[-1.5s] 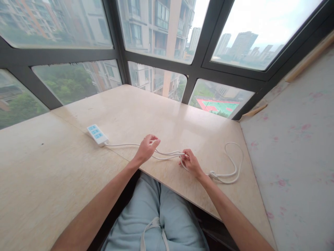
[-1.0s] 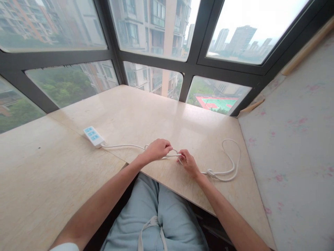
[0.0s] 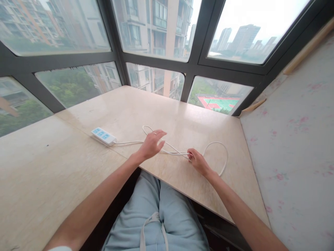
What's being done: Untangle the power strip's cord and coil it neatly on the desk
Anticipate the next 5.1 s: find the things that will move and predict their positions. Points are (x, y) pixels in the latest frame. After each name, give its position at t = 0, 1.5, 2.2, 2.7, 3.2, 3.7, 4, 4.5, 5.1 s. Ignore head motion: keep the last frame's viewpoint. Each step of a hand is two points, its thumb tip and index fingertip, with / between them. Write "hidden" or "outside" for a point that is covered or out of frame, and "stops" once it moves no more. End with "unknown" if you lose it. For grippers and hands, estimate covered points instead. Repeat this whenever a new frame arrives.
white power strip with cord: (104, 137) (107, 137) (109, 138) (109, 138) (120, 144) (114, 141) stops
left hand: (163, 141)/(166, 134) (182, 161)/(187, 159) (178, 149)/(182, 148) (165, 128)/(167, 120) (126, 96)/(122, 96) (164, 115)/(162, 115) (196, 138)/(195, 132) (197, 153)/(206, 139) (159, 151)/(161, 145)
right hand: (189, 156)/(187, 157) (193, 154)/(190, 154) (198, 155)/(194, 156) (202, 153)/(198, 153) (209, 154)/(205, 153) (208, 159)/(203, 151) (197, 147)/(194, 141) (201, 141)/(197, 141) (238, 113)/(236, 120)

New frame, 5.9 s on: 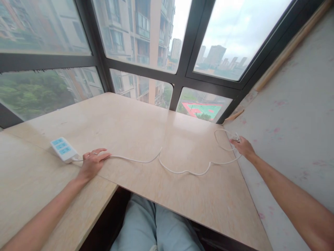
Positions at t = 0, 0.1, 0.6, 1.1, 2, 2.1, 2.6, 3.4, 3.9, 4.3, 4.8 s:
white power strip with cord: (64, 149) (64, 149) (81, 151) (99, 152) (123, 150) (124, 151) (143, 146) (152, 169) (148, 167) (145, 163) (145, 164)
left hand: (106, 156)/(111, 155) (107, 156)/(112, 156) (124, 162)/(126, 163) (144, 165)/(142, 167) (134, 157)/(132, 153) (129, 154)/(118, 149) (143, 155)/(141, 143) (143, 170)/(153, 166) (156, 201)/(165, 197) (140, 193)/(154, 193) (148, 175)/(134, 166)

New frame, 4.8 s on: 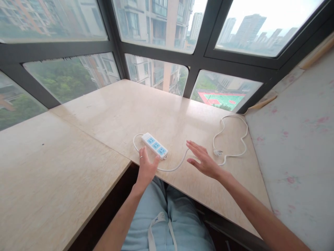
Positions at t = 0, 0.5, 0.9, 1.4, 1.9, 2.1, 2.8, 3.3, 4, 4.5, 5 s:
white power strip with cord: (154, 146) (157, 141) (161, 139) (163, 143) (163, 144) (163, 144) (165, 142) (173, 149) (180, 164) (180, 157) (180, 155)
left hand: (157, 156)/(145, 147) (166, 148)/(152, 140) (166, 148)/(158, 135) (161, 155)/(161, 137) (159, 156)/(163, 138) (160, 155)/(164, 137) (166, 151)/(159, 137) (168, 157)/(173, 145) (172, 157)/(183, 160) (181, 160)/(185, 156) (196, 175)/(187, 157)
right hand: (190, 159)/(187, 145) (189, 184)/(182, 173) (195, 183)/(186, 173) (206, 165)/(200, 160) (213, 177)/(211, 179) (213, 178)/(211, 180) (211, 172)/(208, 175) (207, 172)/(208, 171) (208, 172)/(210, 175) (200, 173)/(201, 174) (198, 184)/(201, 185)

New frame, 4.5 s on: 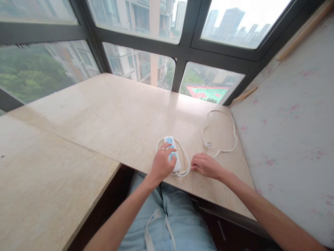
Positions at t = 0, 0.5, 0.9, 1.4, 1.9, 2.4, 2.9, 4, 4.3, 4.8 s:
white power strip with cord: (172, 153) (172, 151) (175, 151) (179, 151) (179, 150) (180, 146) (184, 145) (183, 147) (184, 147) (186, 146)
left hand: (173, 156)/(177, 151) (189, 170)/(179, 153) (187, 176)/(185, 164) (184, 179)/(183, 169) (179, 166)/(180, 147) (187, 166)/(178, 150) (182, 170)/(182, 150) (205, 177)/(197, 156) (193, 169)/(194, 165) (179, 164)/(183, 167)
right hand: (192, 166)/(194, 167) (191, 178)/(194, 178) (205, 172)/(201, 174) (209, 174)/(204, 176) (201, 174)/(201, 180) (191, 185)/(193, 187) (212, 173)/(209, 174) (206, 173)/(204, 173) (206, 174)/(205, 174) (212, 171)/(206, 171)

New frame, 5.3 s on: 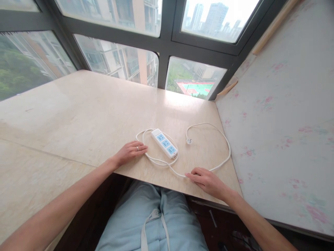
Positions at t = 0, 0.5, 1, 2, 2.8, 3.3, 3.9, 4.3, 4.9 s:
left hand: (143, 152)/(148, 153) (151, 164)/(159, 159) (148, 165)/(157, 163) (139, 139)/(139, 135) (140, 138)/(141, 137) (138, 141)/(136, 141) (142, 143)/(139, 143) (143, 142)/(140, 141) (145, 150)/(142, 149)
right hand: (193, 179)/(185, 177) (175, 182)/(176, 174) (160, 178)/(166, 179) (159, 160)/(161, 167) (166, 163)/(169, 168) (163, 165)/(166, 169) (155, 178)/(155, 183) (153, 177)/(152, 180) (154, 171)/(155, 174)

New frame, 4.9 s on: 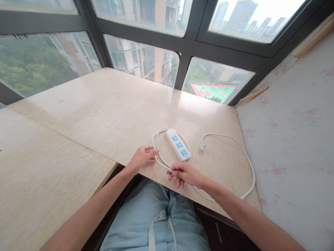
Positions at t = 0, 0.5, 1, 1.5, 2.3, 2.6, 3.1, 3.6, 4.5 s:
left hand: (160, 150)/(156, 149) (165, 165)/(163, 167) (163, 165)/(161, 163) (151, 137)/(153, 139) (156, 136)/(158, 135) (158, 139)/(159, 136) (160, 138)/(160, 136) (155, 135)/(154, 130) (164, 154)/(165, 145)
right hand: (169, 174)/(168, 176) (165, 166)/(167, 179) (160, 174)/(156, 175) (160, 172)/(161, 174) (162, 172)/(160, 174) (162, 172)/(160, 174) (161, 170)/(161, 173) (160, 172)/(161, 175) (178, 178)/(179, 192)

